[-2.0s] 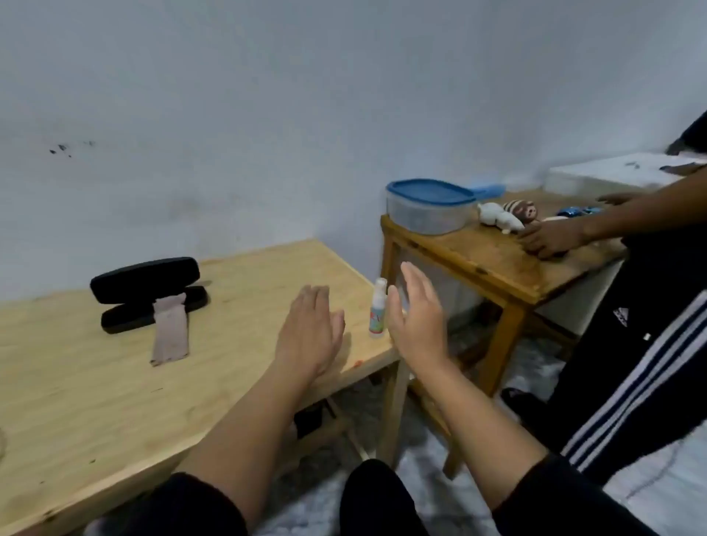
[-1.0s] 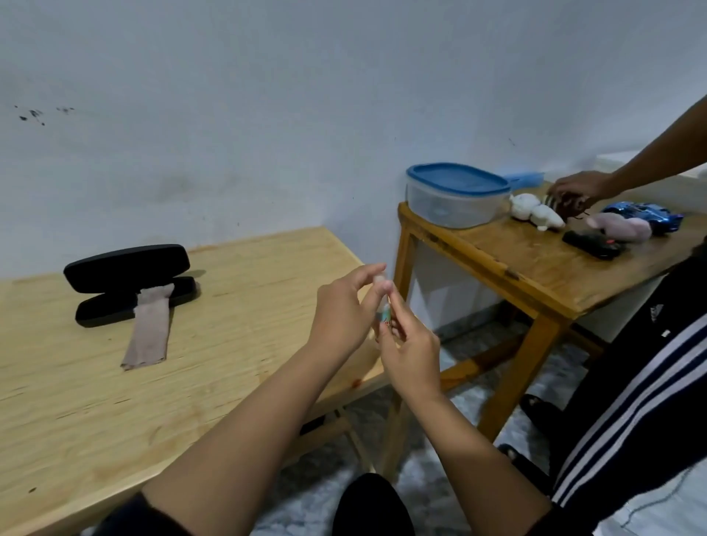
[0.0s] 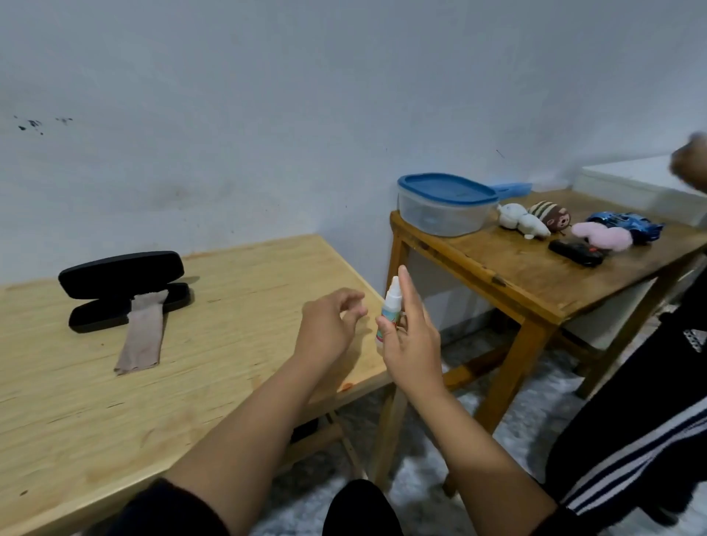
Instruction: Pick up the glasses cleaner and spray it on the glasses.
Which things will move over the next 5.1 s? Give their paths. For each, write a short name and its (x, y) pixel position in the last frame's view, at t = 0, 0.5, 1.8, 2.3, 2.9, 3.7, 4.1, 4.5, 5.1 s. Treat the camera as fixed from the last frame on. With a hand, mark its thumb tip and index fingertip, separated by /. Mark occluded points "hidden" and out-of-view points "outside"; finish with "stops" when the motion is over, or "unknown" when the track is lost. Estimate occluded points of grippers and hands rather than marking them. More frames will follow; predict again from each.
small white spray bottle with colorful label: (391, 309) (393, 312) (113, 317) outside outside (136, 328) (145, 311) (150, 307) (111, 312)
clear plastic bottle cap: (358, 308) (361, 334) hidden hidden hidden hidden hidden hidden hidden
clear-framed glasses: hidden hidden outside outside outside outside (1, 323) (12, 321) (17, 317)
left hand: (365, 305)/(362, 293) (366, 333)/(359, 310) outside outside outside outside outside/(15, 296) (6, 311)/(24, 293) (16, 304)/(33, 287)
right hand: (381, 314)/(398, 267) (379, 316)/(396, 272) (96, 314)/(89, 262) outside outside (117, 323)/(113, 297) (136, 306)/(133, 280) (144, 302)/(149, 283) (106, 310)/(98, 283)

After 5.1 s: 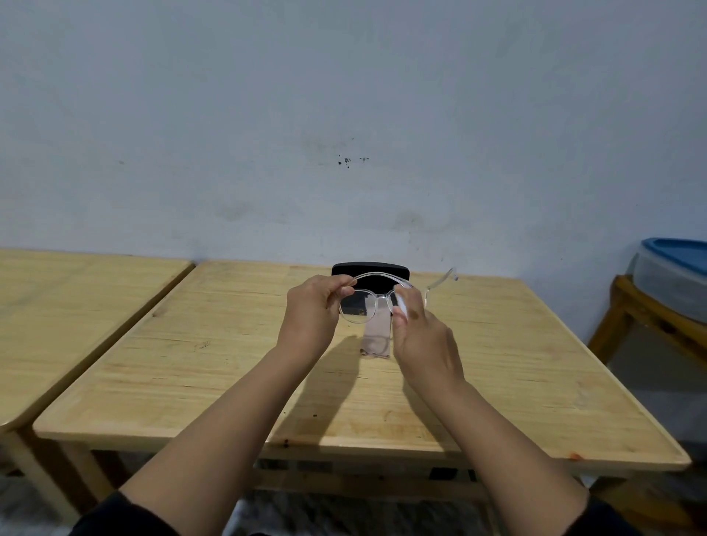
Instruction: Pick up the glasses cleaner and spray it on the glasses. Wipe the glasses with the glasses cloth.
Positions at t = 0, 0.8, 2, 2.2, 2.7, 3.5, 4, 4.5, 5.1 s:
small white spray bottle with colorful label: (401, 309) (433, 316) (398, 324) (445, 321) (592, 376) (629, 401) (622, 401) stops
clear-framed glasses: (378, 300) (366, 285) (391, 273) (393, 279) (464, 304) (506, 320) (444, 300) (306, 299) (279, 289)
left hand: (343, 286)/(352, 277) (322, 275)/(333, 265) (344, 265)/(352, 255) (345, 268)/(353, 260) (408, 285)/(414, 278) (441, 292)/(446, 287) (384, 270)/(393, 263) (264, 281)/(275, 272) (239, 293)/(247, 284)
right hand: (395, 307)/(394, 285) (425, 304)/(426, 291) (396, 311)/(394, 294) (441, 322)/(442, 293) (595, 367)/(608, 331) (620, 399)/(656, 356) (537, 356)/(547, 322) (416, 330)/(425, 305) (372, 320)/(362, 296)

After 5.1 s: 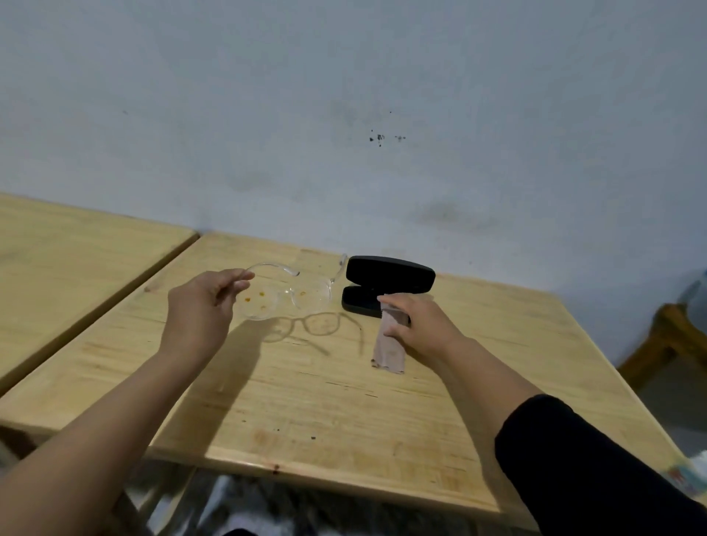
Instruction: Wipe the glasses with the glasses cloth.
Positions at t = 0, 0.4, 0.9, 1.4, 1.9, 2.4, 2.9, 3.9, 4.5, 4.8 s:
clear-framed glasses: (287, 292) (293, 300) (298, 305) (299, 312) (344, 334) (368, 332) (375, 334) (371, 332) (372, 333) (378, 334)
left hand: (240, 282)/(251, 272) (251, 289)/(262, 279) (256, 291)/(265, 282) (261, 296)/(269, 288) (299, 319)/(312, 309) (327, 313)/(336, 310) (331, 311)/(342, 308) (330, 314)/(343, 311) (325, 315)/(341, 314) (331, 316)/(345, 317)
right hand: (387, 325)/(379, 296) (387, 318)/(380, 307) (385, 325)/(377, 320) (379, 334)/(370, 336) (389, 332)/(383, 331) (400, 329)/(400, 318) (410, 343)/(398, 343) (408, 338)/(411, 338) (401, 335)/(408, 328) (404, 335)/(411, 324)

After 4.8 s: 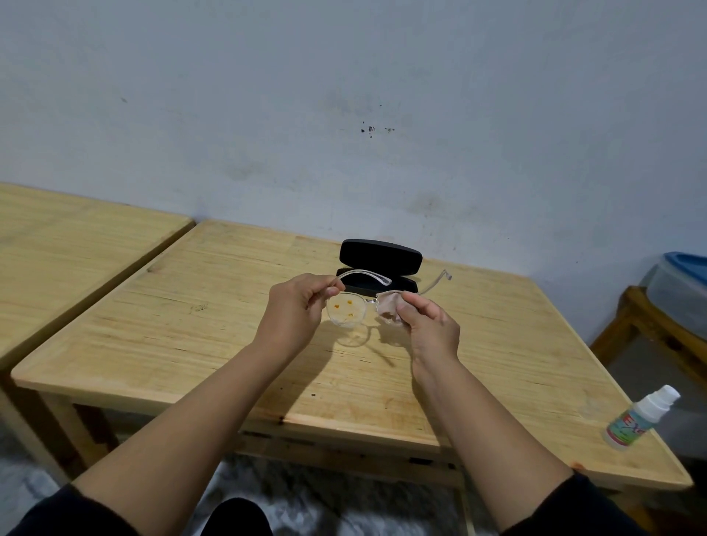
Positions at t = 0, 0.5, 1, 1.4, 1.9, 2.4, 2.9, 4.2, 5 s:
clear-framed glasses: (371, 303) (379, 305) (374, 313) (376, 302) (395, 283) (385, 285) (393, 286) (383, 310) (385, 305)
pinkish-beige glasses cloth: (389, 306) (394, 310) (380, 339) (403, 318) (399, 296) (407, 309) (412, 291) (404, 311) (413, 314)
left hand: (329, 287)/(341, 289) (337, 289)/(349, 288) (335, 285)/(346, 288) (333, 286)/(346, 290) (347, 281)/(359, 283) (334, 266)/(350, 269) (343, 272)/(357, 278) (338, 295)/(351, 302) (332, 294)/(350, 299)
right hand: (394, 307)/(401, 296) (398, 304)/(400, 297) (385, 329)/(382, 322) (407, 314)/(408, 307) (410, 284)/(404, 268) (417, 298)/(407, 302) (415, 294)/(417, 276) (404, 319)/(412, 299) (421, 313)/(419, 299)

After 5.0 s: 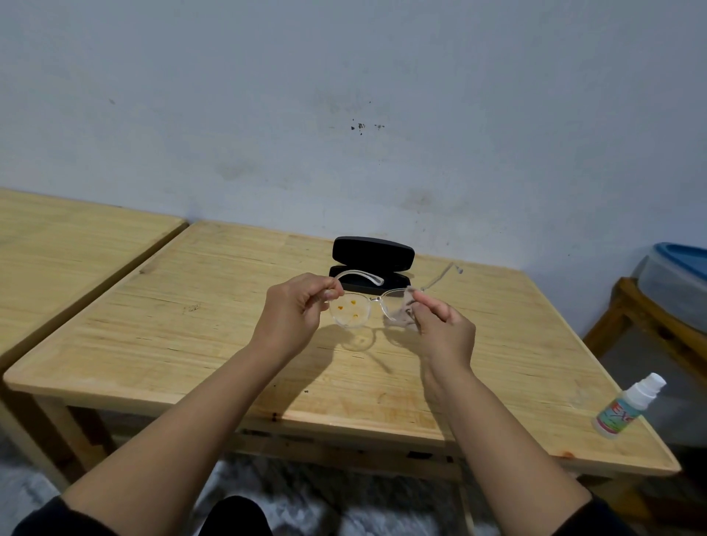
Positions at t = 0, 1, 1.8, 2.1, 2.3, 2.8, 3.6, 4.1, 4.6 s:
clear-framed glasses: (376, 301) (387, 294) (375, 300) (380, 300) (386, 296) (374, 301) (383, 295) (393, 290) (386, 293)
pinkish-beige glasses cloth: (404, 308) (411, 297) (390, 333) (408, 318) (410, 307) (389, 330) (369, 321) (365, 309) (360, 326)
left hand: (323, 290)/(340, 295) (333, 289)/(352, 290) (321, 276)/(339, 279) (327, 285)/(346, 290) (336, 286)/(352, 289) (319, 279)/(336, 285) (335, 285)/(351, 283) (351, 293)/(365, 293) (336, 293)/(353, 292)
right hand: (412, 308)/(410, 294) (424, 293)/(425, 276) (397, 316)/(390, 322) (416, 311)/(408, 304) (425, 302)/(419, 280) (397, 317)/(384, 313) (379, 316)/(375, 304) (371, 308)/(369, 286) (369, 309)/(365, 298)

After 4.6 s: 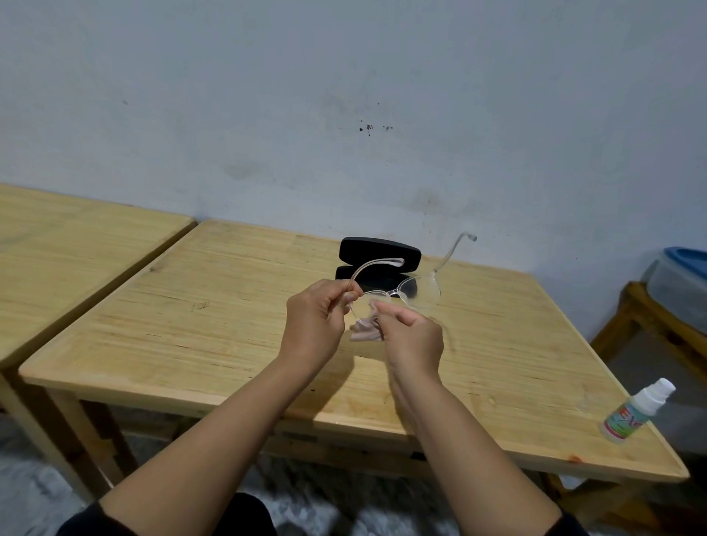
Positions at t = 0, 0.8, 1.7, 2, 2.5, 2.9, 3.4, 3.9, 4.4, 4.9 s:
clear-framed glasses: (393, 294) (397, 292) (402, 274) (397, 282) (399, 271) (397, 275) (403, 260) (400, 253) (393, 264) (385, 272)
pinkish-beige glasses cloth: (367, 326) (360, 324) (368, 299) (364, 310) (377, 291) (368, 298) (384, 282) (383, 276) (368, 285) (370, 293)
left hand: (343, 293)/(361, 293) (341, 282)/(357, 281) (345, 283)/(363, 277) (343, 282)/(359, 280) (351, 286)/(366, 285) (341, 271)/(358, 273) (349, 276)/(365, 278) (349, 267)/(361, 270) (340, 260)/(354, 263) (329, 270)/(344, 272)
right hand: (377, 310)/(372, 298) (366, 308)/(355, 307) (363, 292)/(358, 278) (369, 301)/(364, 298) (379, 288)/(378, 267) (374, 300)/(355, 289) (385, 281)/(386, 267) (391, 269)/(386, 261) (367, 288)/(361, 287) (378, 300)/(365, 284)

